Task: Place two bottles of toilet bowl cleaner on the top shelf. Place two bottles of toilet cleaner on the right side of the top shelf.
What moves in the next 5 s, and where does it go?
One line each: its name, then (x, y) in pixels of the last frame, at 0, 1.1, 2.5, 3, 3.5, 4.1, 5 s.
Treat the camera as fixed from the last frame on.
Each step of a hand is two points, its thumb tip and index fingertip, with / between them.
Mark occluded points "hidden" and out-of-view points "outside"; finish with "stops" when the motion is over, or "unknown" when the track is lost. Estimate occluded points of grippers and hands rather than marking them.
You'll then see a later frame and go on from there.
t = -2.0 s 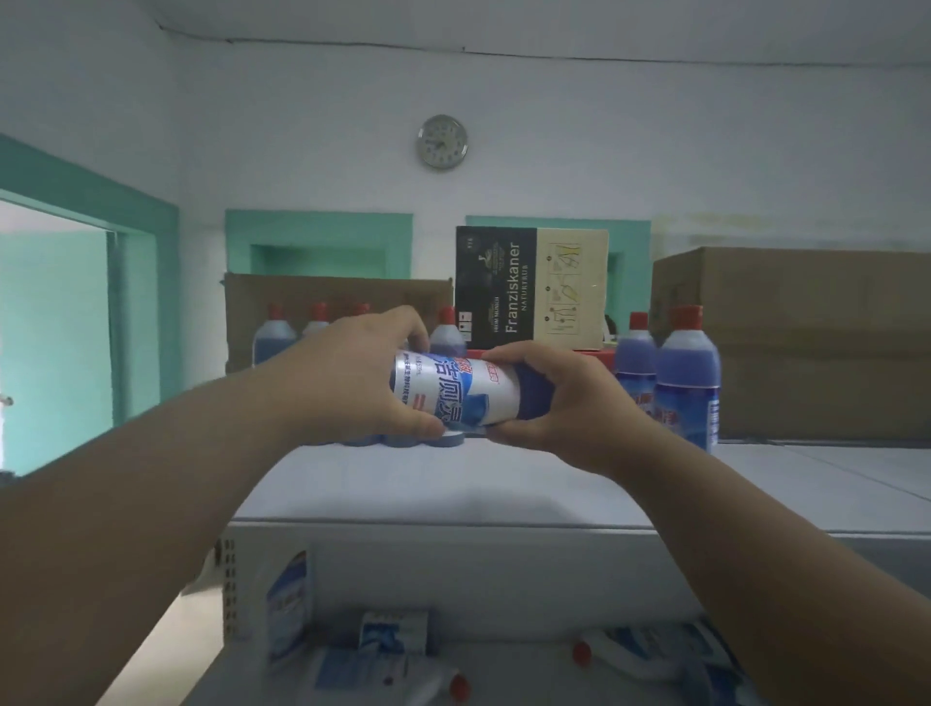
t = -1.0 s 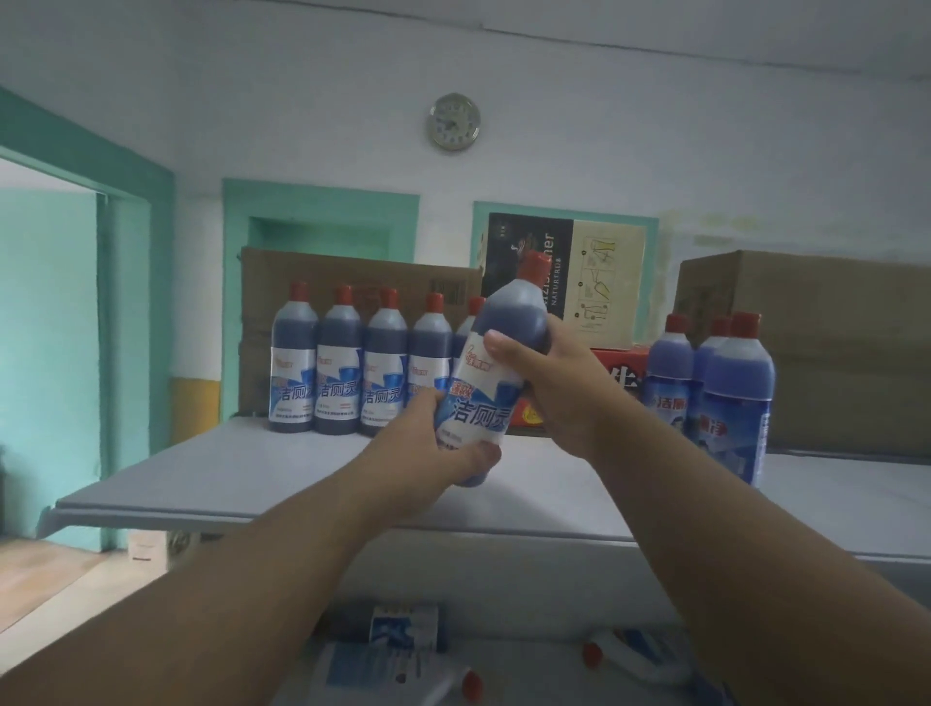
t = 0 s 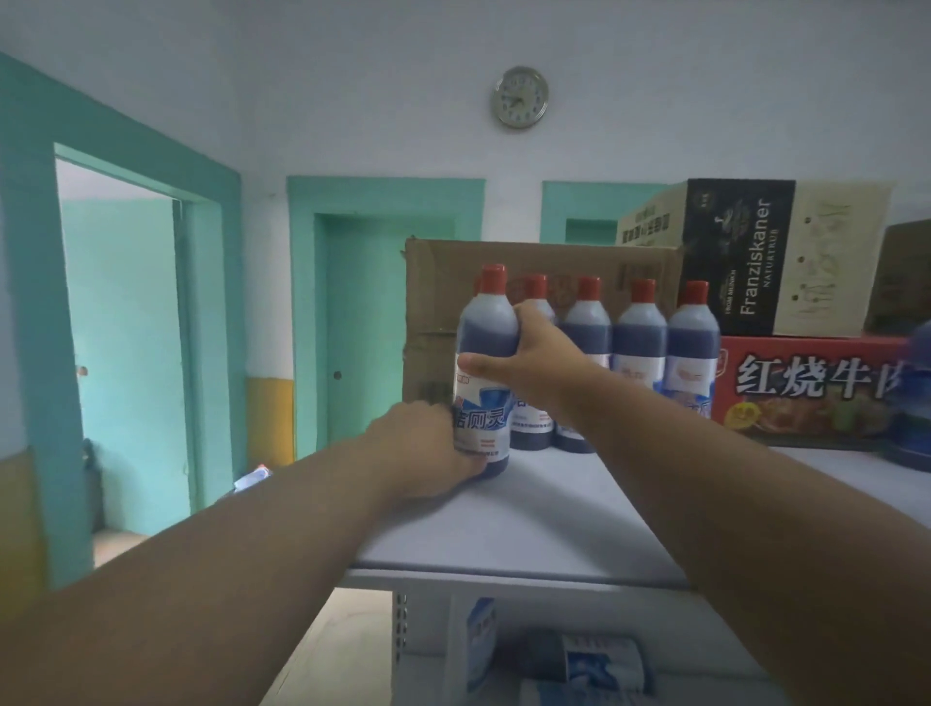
dark blue cleaner bottle with white label: (486, 376) (480, 457) stops
white angled-neck cleaner bottle with red cap: (582, 694) (582, 694) (582, 694) outside outside outside outside
white angled-neck cleaner bottle with red cap: (473, 640) (473, 640) (473, 640) (473, 640) (473, 640) (467, 610) (503, 653)
left hand: (499, 459)/(468, 433) (477, 460)/(448, 436) outside outside/(606, 691) outside outside outside
right hand: (458, 357)/(491, 326) (467, 397)/(504, 356) outside outside/(716, 686) (612, 670)/(623, 645) (436, 580)/(492, 542) (487, 656)/(509, 610)

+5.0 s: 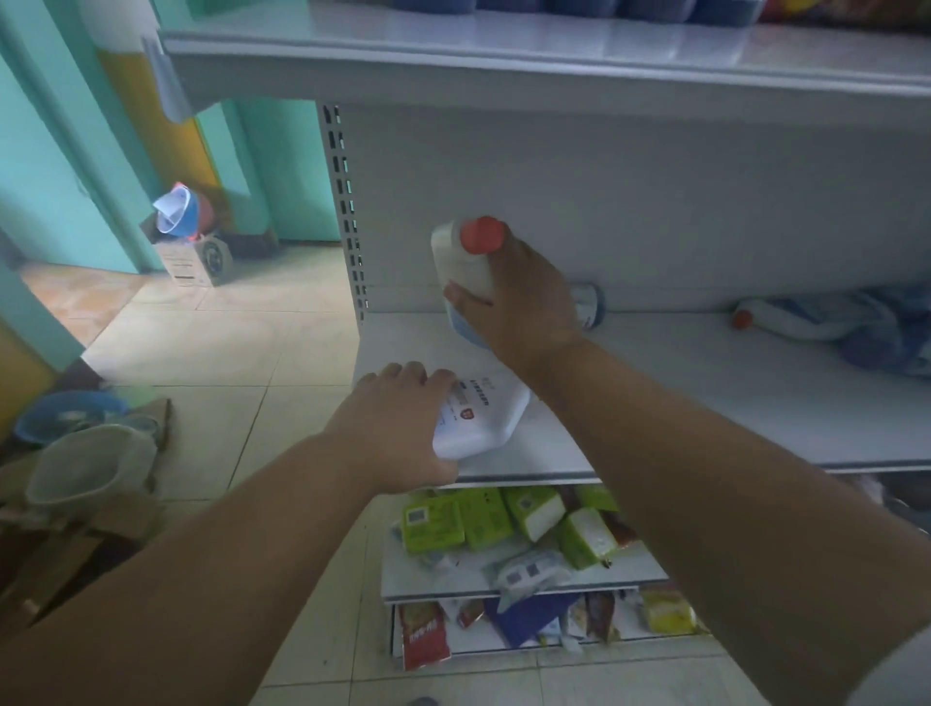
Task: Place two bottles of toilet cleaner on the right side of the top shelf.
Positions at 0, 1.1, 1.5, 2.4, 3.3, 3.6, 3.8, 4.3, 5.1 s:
white angled-neck cleaner bottle with red cap: (458, 412) outside outside outside outside outside outside outside outside
white angled-neck cleaner bottle with red cap: (468, 284) hidden hidden outside outside outside outside outside outside
left hand: (458, 458)/(455, 375) outside outside outside outside outside outside outside outside

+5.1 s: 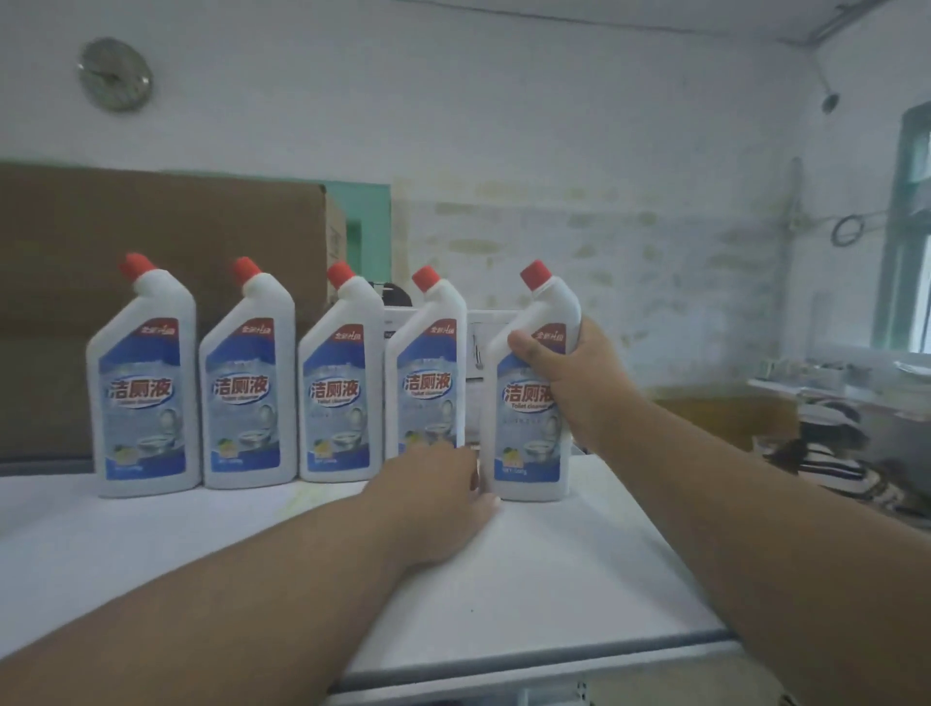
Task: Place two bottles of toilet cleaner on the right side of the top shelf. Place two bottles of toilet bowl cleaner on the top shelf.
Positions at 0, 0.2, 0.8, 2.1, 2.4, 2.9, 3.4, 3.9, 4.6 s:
white angled-neck cleaner bottle with red cap: outside outside outside outside outside (109, 400) (120, 394) (72, 396) (72, 396)
white angled-neck cleaner bottle with red cap: (531, 393) (527, 391) (508, 379) stops
left hand: (503, 496)/(475, 487) (504, 494)/(481, 486) (496, 490)/(475, 493) outside outside (70, 492)/(81, 453) (87, 498)/(67, 471) (4, 527)/outside outside
right hand: (505, 339)/(530, 328) (497, 436)/(513, 376) (491, 437)/(514, 395) outside outside (68, 396)/(111, 362) (100, 424)/(152, 372) (23, 425)/(80, 379) unknown

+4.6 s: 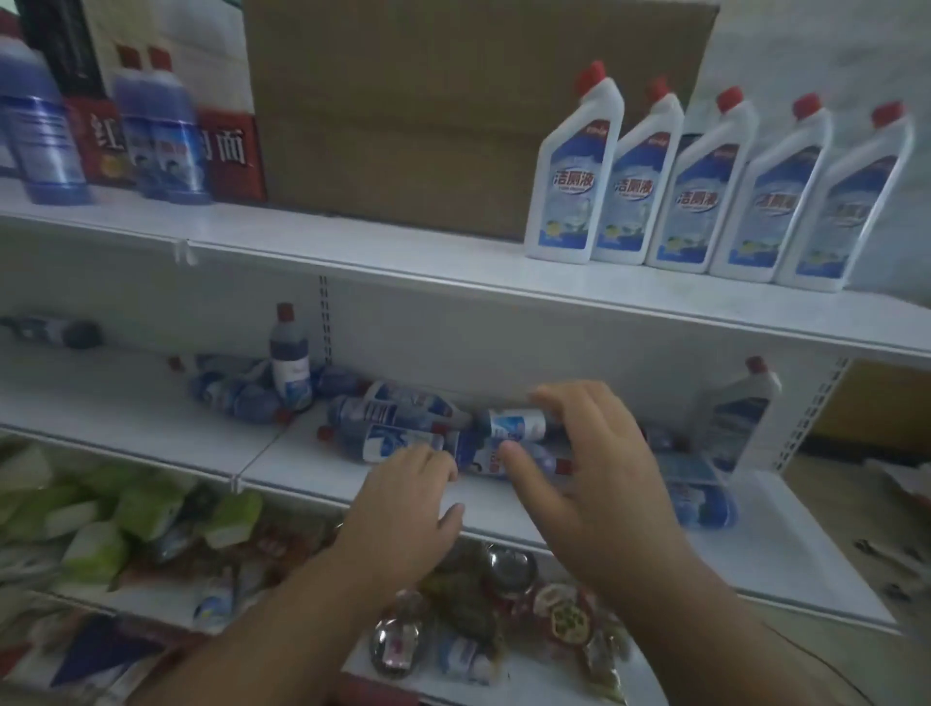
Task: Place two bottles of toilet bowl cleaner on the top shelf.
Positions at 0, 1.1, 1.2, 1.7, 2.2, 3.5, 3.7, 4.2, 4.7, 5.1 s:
dark blue cleaner bottle with white label: (386, 443) (376, 425) (367, 428) (337, 479) (100, 378) outside outside outside outside outside
purple-blue cleaner bottle with cartoon label: (498, 456) (488, 450) (494, 453) (451, 454) (273, 301) outside outside outside outside outside
left hand: (468, 500)/(460, 476) (394, 477)/(405, 438) (382, 483)/(386, 441) (364, 524)/(349, 482) (186, 354)/(164, 335) outside outside outside outside outside
right hand: (507, 443)/(521, 402) (465, 448)/(480, 431) (455, 456)/(473, 434) (422, 476)/(436, 432) (196, 270)/(241, 221) outside outside outside outside outside

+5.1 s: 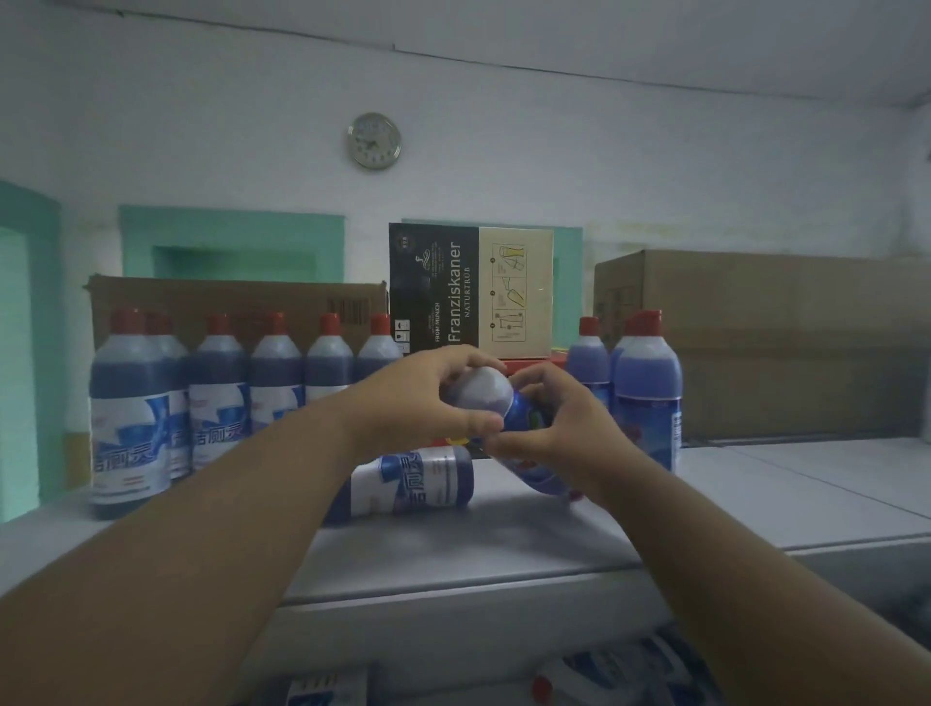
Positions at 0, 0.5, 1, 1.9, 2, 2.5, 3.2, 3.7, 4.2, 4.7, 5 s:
dark blue cleaner bottle with white label: (386, 485) (386, 485) (386, 485) (386, 485) (386, 485) (344, 468) (311, 403) (190, 423) (198, 413) (211, 414) (211, 414)
purple-blue cleaner bottle with cartoon label: (516, 425) (471, 403) (507, 383) (559, 422) stops
left hand: (504, 417)/(507, 370) (410, 377)/(399, 382) (519, 480)/(497, 424) (529, 498)/(513, 459) (484, 503)/(477, 471) (319, 512)/(321, 489) (323, 465)/(299, 447) (207, 485)/(195, 465) (185, 517)/(183, 491) (211, 482)/(206, 467) (366, 444)/(361, 435)
right hand: (480, 444)/(502, 393) (511, 387)/(539, 384) (484, 348)/(525, 306) (529, 389)/(543, 331) (501, 395)/(514, 342) (357, 453)/(364, 454) (303, 370)/(337, 351) (166, 409)/(212, 362) (176, 408)/(218, 375) (193, 376)/(232, 346) (333, 341)/(360, 317)

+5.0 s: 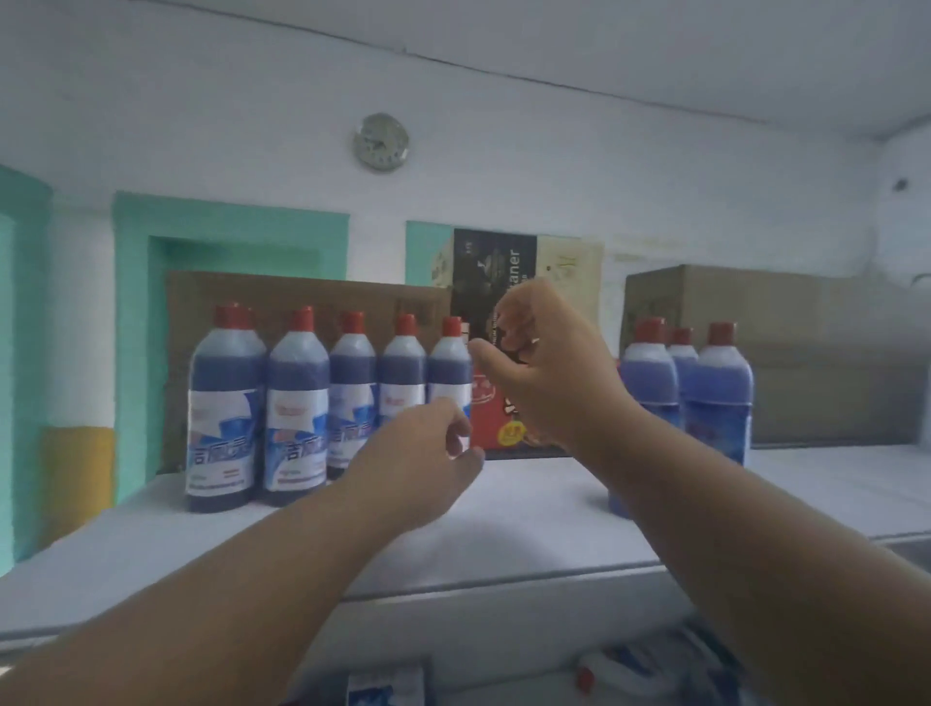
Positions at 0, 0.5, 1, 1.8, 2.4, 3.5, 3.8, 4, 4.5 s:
purple-blue cleaner bottle with cartoon label: (646, 410) (646, 410) (646, 410) (646, 410) (646, 410) (646, 410) (646, 410) (646, 410) (662, 420)
purple-blue cleaner bottle with cartoon label: (716, 409) (716, 409) (709, 419) (745, 397) (724, 401) stops
left hand: (480, 441)/(473, 432) (770, 470)/(759, 474) (770, 482)/(760, 478) (774, 450)/(740, 435) (754, 472)/(723, 462) (768, 450)/(763, 449) (759, 442)/(753, 440) (704, 436)/(704, 447) (686, 463)/(665, 430)
right hand: (472, 342)/(499, 320) (781, 378)/(807, 361) (713, 395)/(742, 365) (759, 380)/(752, 358) (729, 408)/(720, 376) (765, 392)/(763, 359) (786, 380)/(767, 341) (721, 381)/(697, 341) (657, 394)/(637, 357)

